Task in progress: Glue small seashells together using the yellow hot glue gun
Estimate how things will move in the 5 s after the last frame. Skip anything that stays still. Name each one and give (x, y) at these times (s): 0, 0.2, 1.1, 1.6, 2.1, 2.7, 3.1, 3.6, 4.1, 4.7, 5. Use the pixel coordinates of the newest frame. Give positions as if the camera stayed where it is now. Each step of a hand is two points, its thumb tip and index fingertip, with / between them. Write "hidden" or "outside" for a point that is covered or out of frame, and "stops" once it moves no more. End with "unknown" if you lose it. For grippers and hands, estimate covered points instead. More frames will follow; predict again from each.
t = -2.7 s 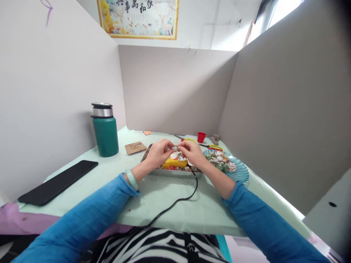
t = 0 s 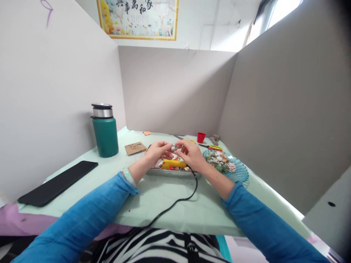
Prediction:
small seashell cluster: (174, 148) (174, 150) (218, 155) (220, 156) (219, 156) (218, 157) (218, 158) (219, 157) (219, 157) hidden hidden
left hand: (174, 144)/(170, 149) (175, 145)/(171, 149) (175, 149)/(173, 153) (176, 151)/(174, 155) stops
right hand: (175, 152)/(175, 147) (176, 152)/(176, 150) (218, 157)/(220, 158) (222, 156)/(222, 157) (219, 156)/(219, 156) (218, 155)/(219, 158) (220, 159)/(219, 159) (223, 159)/(221, 158) (222, 157)/(221, 157) (232, 167)/(236, 169) (232, 170)/(237, 172)

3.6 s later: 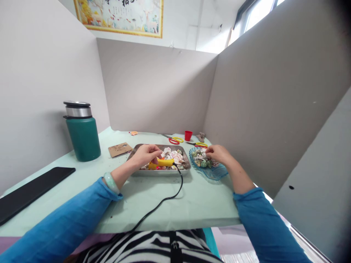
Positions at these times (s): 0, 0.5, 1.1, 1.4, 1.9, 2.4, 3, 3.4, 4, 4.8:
right hand: (208, 155)/(206, 155) (207, 154)/(206, 154) (216, 163)/(219, 164) (215, 165)/(221, 167) (216, 162)/(221, 167) unknown

